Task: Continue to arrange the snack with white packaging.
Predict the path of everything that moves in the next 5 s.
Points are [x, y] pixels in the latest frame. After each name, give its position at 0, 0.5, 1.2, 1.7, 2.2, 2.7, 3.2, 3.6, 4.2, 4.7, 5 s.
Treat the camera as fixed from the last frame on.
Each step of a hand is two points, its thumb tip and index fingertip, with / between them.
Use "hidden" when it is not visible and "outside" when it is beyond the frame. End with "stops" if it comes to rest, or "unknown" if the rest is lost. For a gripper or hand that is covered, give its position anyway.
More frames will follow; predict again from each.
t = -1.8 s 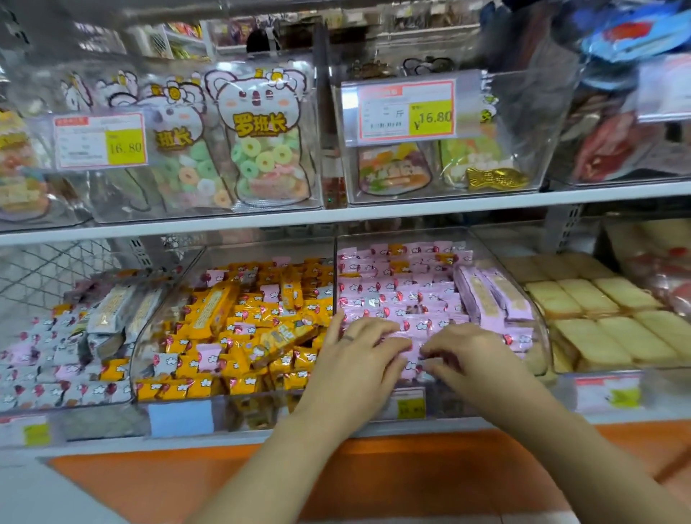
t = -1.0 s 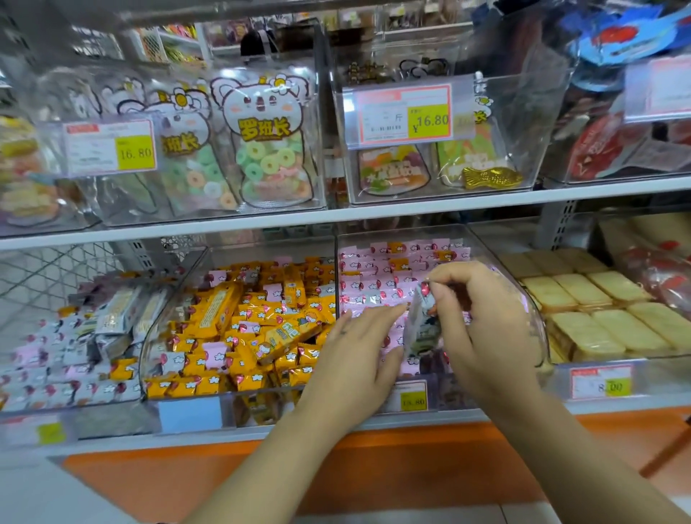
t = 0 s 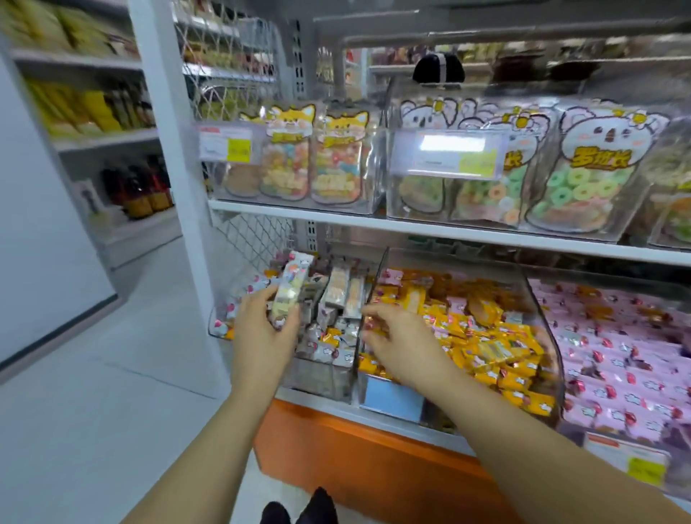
white snack packet: hidden hidden hidden hidden outside outside [650, 354] [454, 311] [316, 274] [318, 284] [318, 284]
left hand: [295, 304]/[284, 285] [289, 292]/[284, 292] [490, 325]/[493, 320] [622, 377]/[622, 374] [678, 393]/[675, 365] outside/[682, 371] [649, 377]/[642, 325] [458, 332]/[442, 294] [315, 286]/[299, 279] [326, 286]/[324, 281] [437, 312]/[436, 306]
right hand: [362, 324]/[356, 300] [348, 337]/[338, 328] [524, 353]/[509, 347] outside outside outside outside [504, 318]/[500, 280] [362, 327]/[352, 303] [369, 330]/[356, 309] [448, 347]/[432, 326]

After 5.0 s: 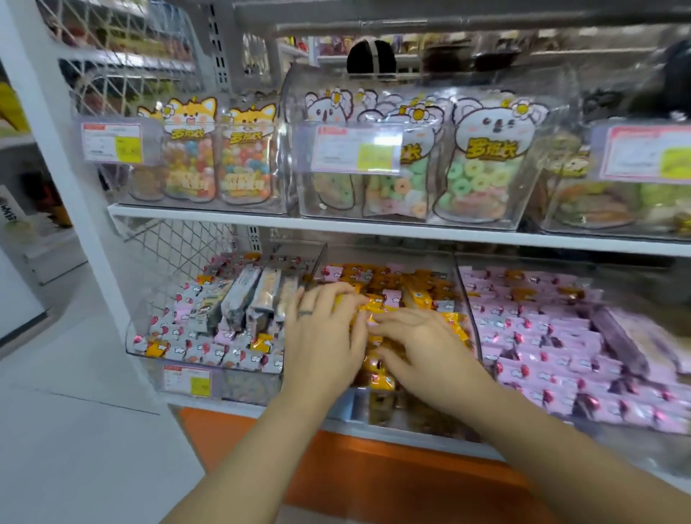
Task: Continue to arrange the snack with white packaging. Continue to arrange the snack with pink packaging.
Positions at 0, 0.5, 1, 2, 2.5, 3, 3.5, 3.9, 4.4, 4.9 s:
white snack packet: hidden hidden hidden [518, 311] [499, 313] [530, 301] [397, 315] [228, 288] [194, 289] [204, 287]
left hand: [361, 310]/[363, 304] [471, 333]/[474, 320] [471, 330]/[483, 308] [487, 315]/[502, 286] [481, 311]/[490, 297] [495, 309]/[495, 272] [376, 341]/[375, 302] [222, 318]/[210, 298] [187, 293]/[183, 293] [253, 289]/[259, 276]
right hand: [373, 345]/[360, 324] [522, 337]/[508, 323] [501, 318]/[491, 317] [542, 288]/[533, 288] [501, 315]/[503, 296] [546, 311]/[557, 287] [410, 317]/[408, 297] [302, 325]/[301, 307] [288, 327]/[284, 311] [312, 328]/[301, 311]

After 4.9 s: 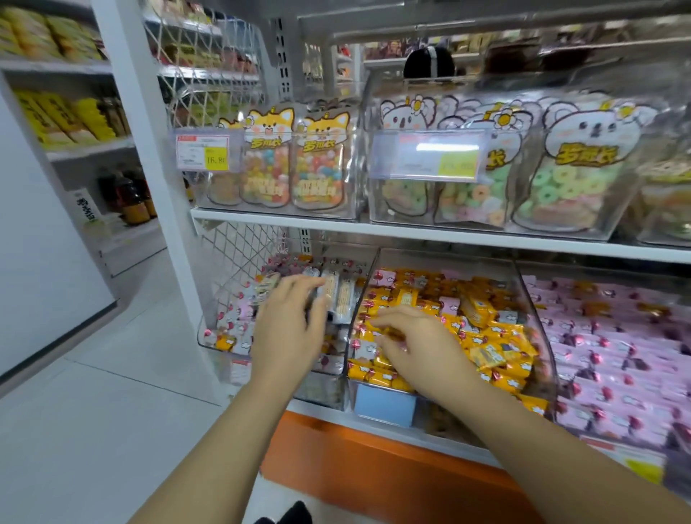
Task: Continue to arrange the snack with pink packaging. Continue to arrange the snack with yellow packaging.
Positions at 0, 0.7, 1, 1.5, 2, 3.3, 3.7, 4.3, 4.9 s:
yellow snack packet: [611, 307] [611, 307] [589, 304] [559, 299] [556, 292] [440, 315] [435, 319] stops
yellow snack packet: hidden hidden hidden hidden hidden [627, 308] [614, 310] [600, 312] [620, 303]
left hand: [320, 292]/[324, 279] [543, 333]/[546, 317] [553, 325]/[547, 314] [548, 325]/[550, 313] [552, 322]/[550, 311] [445, 317]/[433, 300] [537, 320]/[532, 300] [559, 323]/[552, 310] [563, 316]/[561, 297]
right hand: [375, 332]/[363, 315] [605, 351]/[589, 337] [588, 312]/[572, 304] [537, 306]/[536, 317] [577, 281]/[568, 281] [508, 351]/[486, 330] [601, 323]/[587, 310] [616, 314]/[602, 307] [637, 313]/[630, 309]

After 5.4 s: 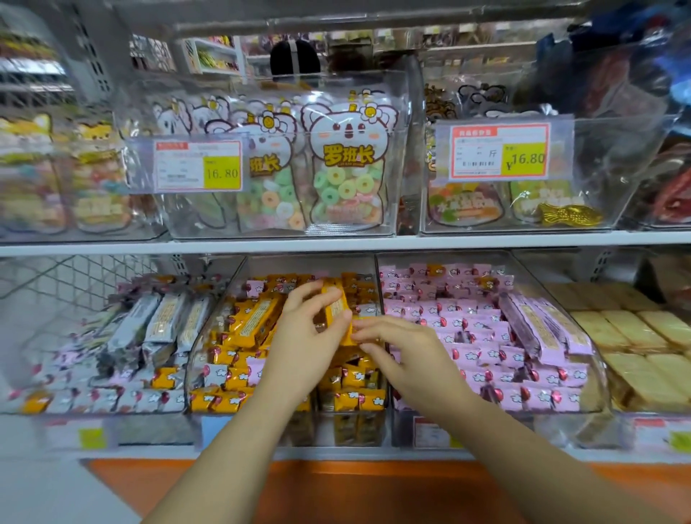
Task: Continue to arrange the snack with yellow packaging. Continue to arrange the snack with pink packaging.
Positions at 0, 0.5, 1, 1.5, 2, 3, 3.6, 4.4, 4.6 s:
yellow snack packet: [337, 310] [315, 303] [313, 317] stops
pair of pink snack packets: [544, 325] [544, 325] [537, 326] [531, 327] [487, 318] [418, 310] [415, 318] stops
left hand: [347, 308]/[343, 285] [321, 316]/[322, 296] [407, 311]/[413, 299] [522, 333]/[524, 309] [482, 311]/[492, 296] [416, 331]/[427, 304] [491, 320]/[496, 306] [476, 276]/[480, 277] [473, 272]/[484, 276]
right hand: [360, 342]/[345, 333] [375, 348]/[357, 340] [485, 326]/[478, 308] [513, 348]/[522, 310] [499, 331]/[486, 300] [421, 336]/[425, 300] [523, 312]/[516, 294] [557, 310]/[547, 296] [557, 309]/[548, 294]

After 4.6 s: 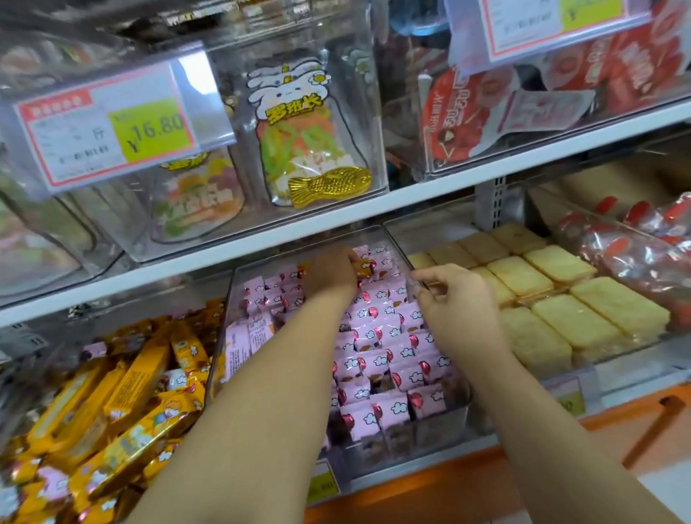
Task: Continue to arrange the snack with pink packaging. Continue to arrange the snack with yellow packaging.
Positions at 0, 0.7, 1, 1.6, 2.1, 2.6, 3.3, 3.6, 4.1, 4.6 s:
yellow snack packet: [361, 268] [353, 265] [325, 297] [144, 374] [144, 382] stops
pink snack packet: [53, 483] [53, 483] [53, 483] [53, 483] [53, 483] [55, 484] outside [86, 427] [383, 317] [407, 304]
left hand: [345, 260]/[357, 262] [350, 267]/[359, 264] [321, 322]/[320, 330] [101, 427]/[94, 420] [17, 481]/[38, 450] [30, 467]/[45, 470] outside outside [270, 344]/[293, 329] [342, 281]/[354, 273]
right hand: [422, 285]/[411, 269] [415, 289]/[402, 270] [346, 324]/[323, 284] [132, 423]/[102, 384] [75, 472]/[83, 397] [89, 479]/[86, 391] [44, 488]/[65, 378] [115, 462]/[89, 398] [381, 355]/[390, 310] [393, 313]/[406, 286]

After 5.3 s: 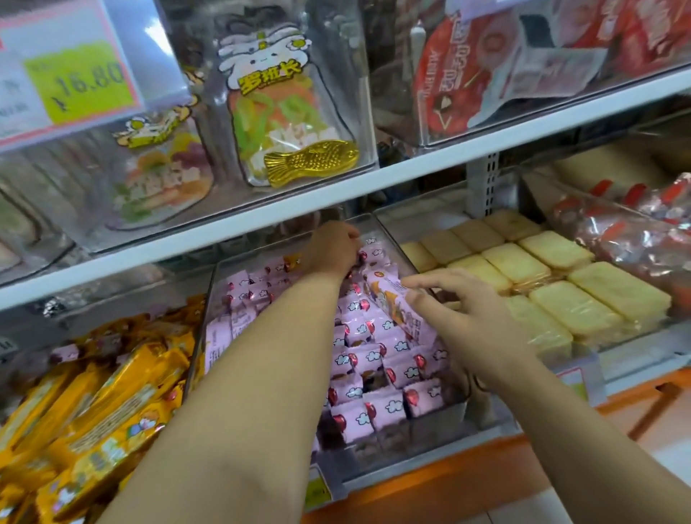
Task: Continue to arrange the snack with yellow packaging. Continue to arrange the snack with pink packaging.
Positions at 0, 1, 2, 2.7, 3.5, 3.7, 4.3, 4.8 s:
white snack packet: hidden [351, 229] [92, 399] outside outside outside outside outside
left hand: [358, 237]/[362, 234] [337, 220]/[344, 223] outside outside outside outside [112, 390]/[130, 367] [201, 378]/[227, 356]
right hand: [406, 293]/[399, 283] [409, 291]/[401, 287] [125, 420]/[115, 366] outside outside outside [177, 389]/[169, 371] [210, 413]/[208, 343]

